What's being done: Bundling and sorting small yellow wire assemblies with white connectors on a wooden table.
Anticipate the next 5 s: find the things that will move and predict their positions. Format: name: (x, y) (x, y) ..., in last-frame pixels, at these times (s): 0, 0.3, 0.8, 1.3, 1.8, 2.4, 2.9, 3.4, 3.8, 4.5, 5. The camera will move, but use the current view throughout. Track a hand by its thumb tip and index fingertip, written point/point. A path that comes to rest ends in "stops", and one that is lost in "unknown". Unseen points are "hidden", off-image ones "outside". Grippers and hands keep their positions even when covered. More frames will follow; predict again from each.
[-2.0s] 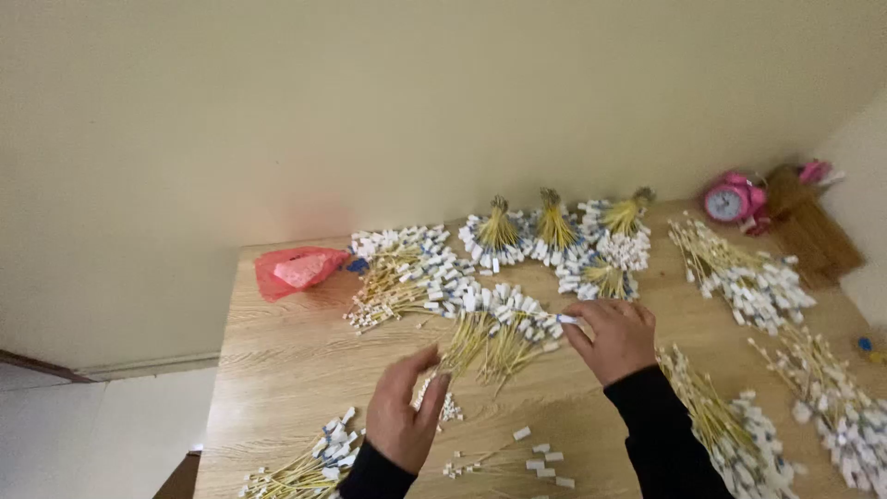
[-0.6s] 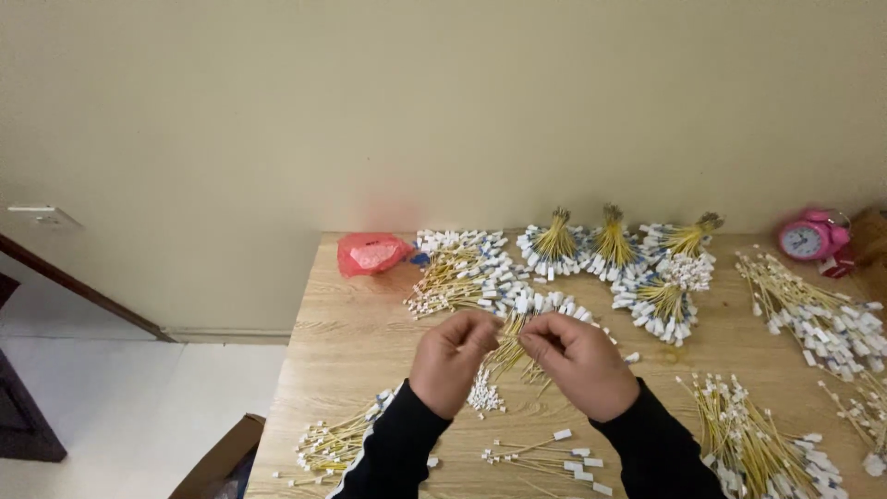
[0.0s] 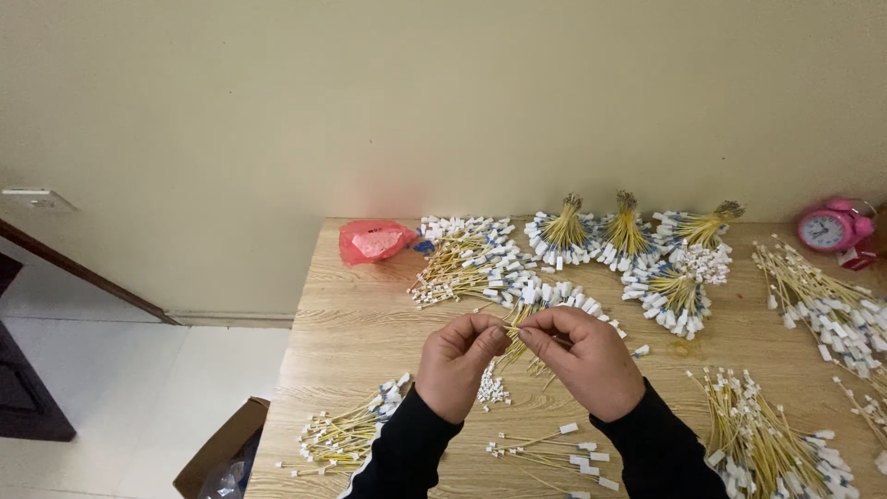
yellow wire with white connector: (538, 333) (542, 332) (540, 333) (539, 333) (538, 335) (540, 338) (539, 338) (530, 346) (547, 396) (553, 352) (549, 340)
tiny white plastic connector housing: hidden hidden hidden hidden hidden hidden hidden hidden hidden (497, 343) (511, 328)
left hand: (501, 332)/(506, 334) (508, 333)/(511, 331) (503, 328)/(509, 331) (503, 331)/(507, 321) (508, 328)/(511, 332) (500, 329)/(507, 332) (501, 330)/(506, 344) (499, 336)/(502, 345) (487, 408)/(484, 403) (489, 341)/(489, 345) (499, 323)/(512, 325)
right hand: (524, 333)/(523, 333) (531, 331)/(527, 338) (529, 333)/(526, 336) (530, 329)/(534, 345) (524, 332)/(522, 332) (525, 335)/(527, 340) (524, 337)/(525, 340) (517, 344)/(520, 345) (535, 395)/(541, 398) (537, 346)/(541, 355) (540, 334)/(541, 334)

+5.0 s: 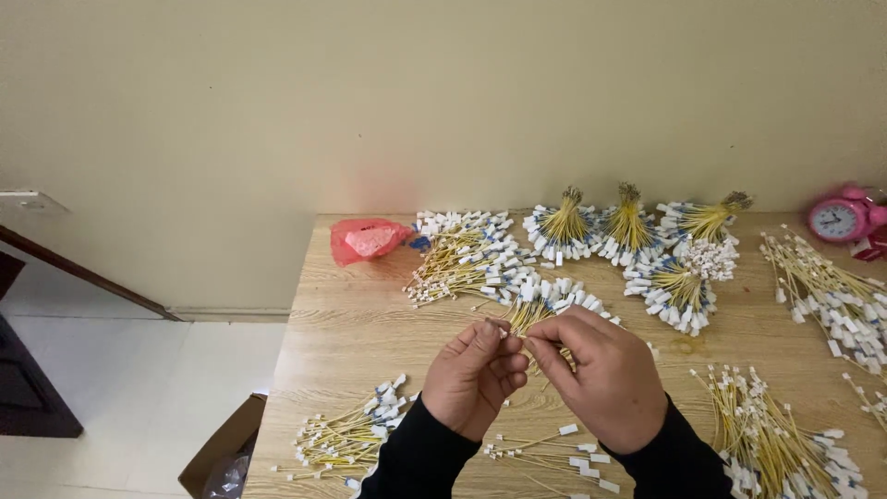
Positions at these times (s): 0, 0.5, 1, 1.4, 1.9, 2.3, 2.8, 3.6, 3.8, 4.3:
yellow wire with white connector: (543, 347) (539, 352) (534, 351) (533, 350) (533, 350) (531, 350) (531, 352) (533, 366) (525, 394) (529, 451)
tiny white plastic connector housing: (504, 333) (505, 335) (503, 334) (502, 333) (504, 333) (505, 333) (504, 334) (514, 342) (514, 369) hidden
left hand: (492, 327)/(506, 329) (489, 328)/(505, 334) (489, 326)/(502, 337) (488, 325)/(499, 335) (491, 325)/(498, 337) (495, 326)/(497, 337) (492, 325)/(503, 337) (507, 340)/(506, 353) (510, 367)/(509, 377) (502, 440)/(498, 439)
right hand: (534, 342)/(535, 341) (531, 341)/(529, 339) (530, 342)/(528, 342) (528, 338)/(525, 339) (529, 339)/(528, 345) (530, 340)/(527, 345) (528, 344)/(528, 351) (525, 350)/(529, 356) (523, 374)/(531, 380) (628, 372)/(628, 351)

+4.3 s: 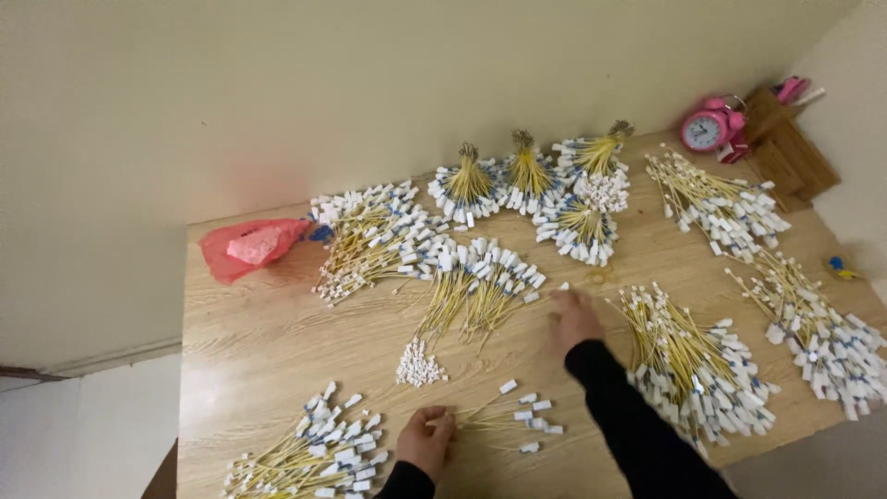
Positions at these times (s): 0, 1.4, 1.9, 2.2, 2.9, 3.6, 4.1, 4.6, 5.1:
yellow wire with white connector: (541, 299) (475, 331) (461, 332) (457, 330) (461, 331) (456, 324) stops
left hand: (451, 416)/(447, 414) (427, 352)/(433, 353) (424, 343)/(426, 352) (400, 333)/(421, 339) (419, 338)/(420, 343) (414, 331)/(418, 331) (415, 333)/(419, 333) (412, 331)/(419, 322) (414, 331)/(421, 331)
right hand: (554, 315)/(551, 296) (512, 324)/(501, 309) (447, 341)/(444, 333) (440, 333)/(446, 348) (443, 338)/(446, 349) (439, 329)/(443, 339) stops

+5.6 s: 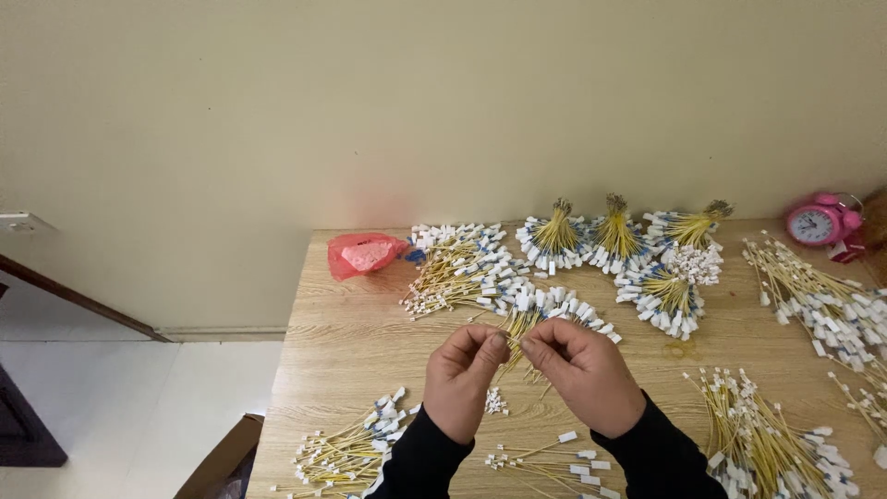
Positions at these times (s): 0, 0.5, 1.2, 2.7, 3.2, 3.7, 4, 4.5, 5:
yellow wire with white connector: (538, 347) (532, 350) (529, 350) (536, 344) (532, 348) (534, 346) (533, 348) (530, 356) (559, 384)
left hand: (501, 340)/(504, 342) (493, 336)/(498, 347) (495, 337)/(500, 350) (495, 340)/(504, 343) (494, 338)/(499, 351) (492, 337)/(502, 351) (494, 338)/(501, 357) (498, 346)/(499, 358) (512, 406)/(508, 394)
right hand: (524, 344)/(525, 354) (515, 350)/(512, 354) (512, 348)/(509, 354) (523, 341)/(520, 349) (518, 347)/(519, 357) (521, 343)/(520, 353) (519, 345)/(520, 359) (516, 354)/(523, 369) (545, 392)/(551, 401)

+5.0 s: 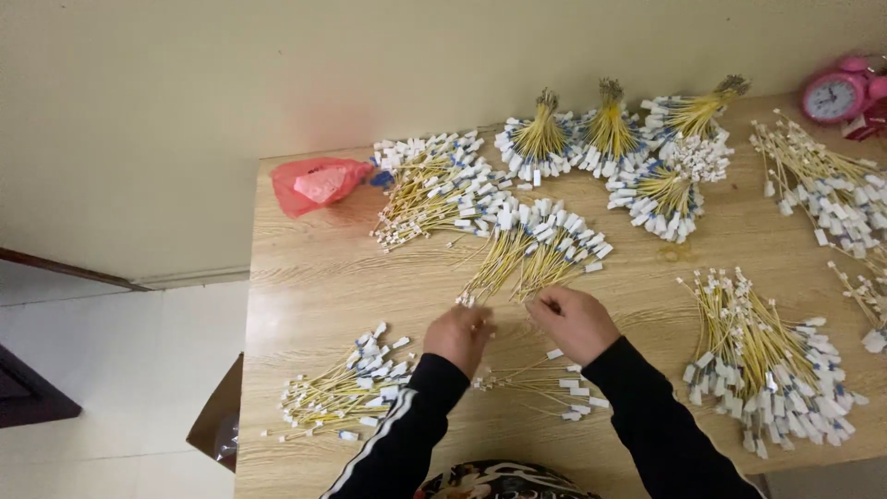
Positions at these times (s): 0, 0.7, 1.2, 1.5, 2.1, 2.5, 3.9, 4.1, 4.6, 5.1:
yellow wire with white connector: (546, 306) (553, 298) (523, 293) (525, 297) (527, 301) (527, 301) (527, 300) (528, 303) (534, 342) (529, 377)
tiny white plastic connector housing: hidden hidden (482, 294) (484, 297) (485, 297) (486, 298) (499, 299) (501, 302) (509, 339) hidden
left hand: (498, 331)/(494, 319) (494, 309)/(498, 311) (477, 298)/(478, 288) (481, 304)/(483, 287) (483, 306)/(479, 293) (484, 306)/(483, 293) (496, 304)/(494, 296) (498, 307)/(496, 301) (508, 345)/(508, 342) (504, 377)/(508, 369)
right hand: (531, 317)/(537, 324) (535, 297)/(547, 312) (508, 293)/(515, 308) (508, 298)/(515, 314) (508, 303)/(513, 319) (508, 301)/(519, 321) (507, 298)/(518, 315) (508, 303)/(518, 316) (515, 339)/(528, 353) (602, 281)/(592, 262)

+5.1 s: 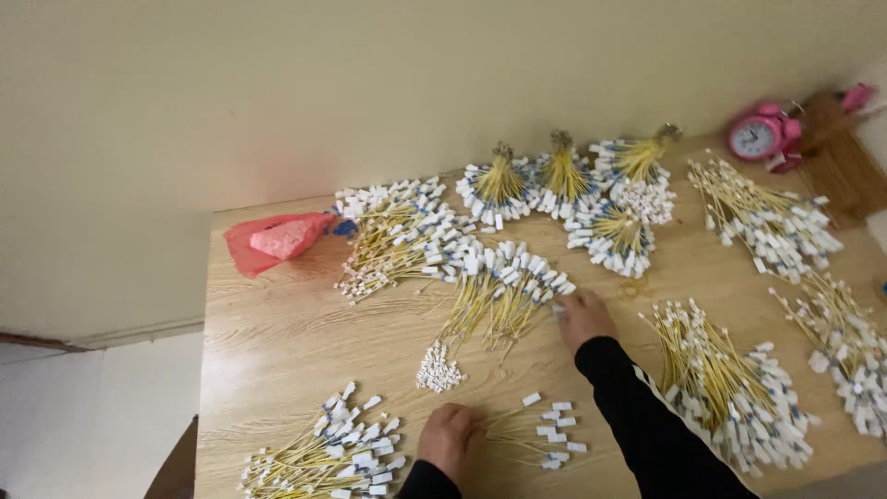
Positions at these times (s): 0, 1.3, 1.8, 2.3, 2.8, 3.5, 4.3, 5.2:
yellow wire with white connector: (538, 322) (491, 320) (492, 330) (492, 329) (490, 328) (498, 338) (489, 339) (487, 338)
left hand: (480, 427)/(483, 417) (420, 348)/(425, 354) (454, 355)/(456, 358) (450, 351)/(450, 346) (448, 351)/(450, 351) (448, 353)/(451, 350) (447, 354)/(452, 356) (450, 364)/(452, 342)
right hand: (568, 317)/(557, 299) (568, 344)/(564, 335) (477, 354)/(473, 351) (480, 350)/(476, 352) (476, 348)/(473, 349) (477, 357)/(473, 356) (467, 365)/(470, 358) (471, 352)/(472, 352)

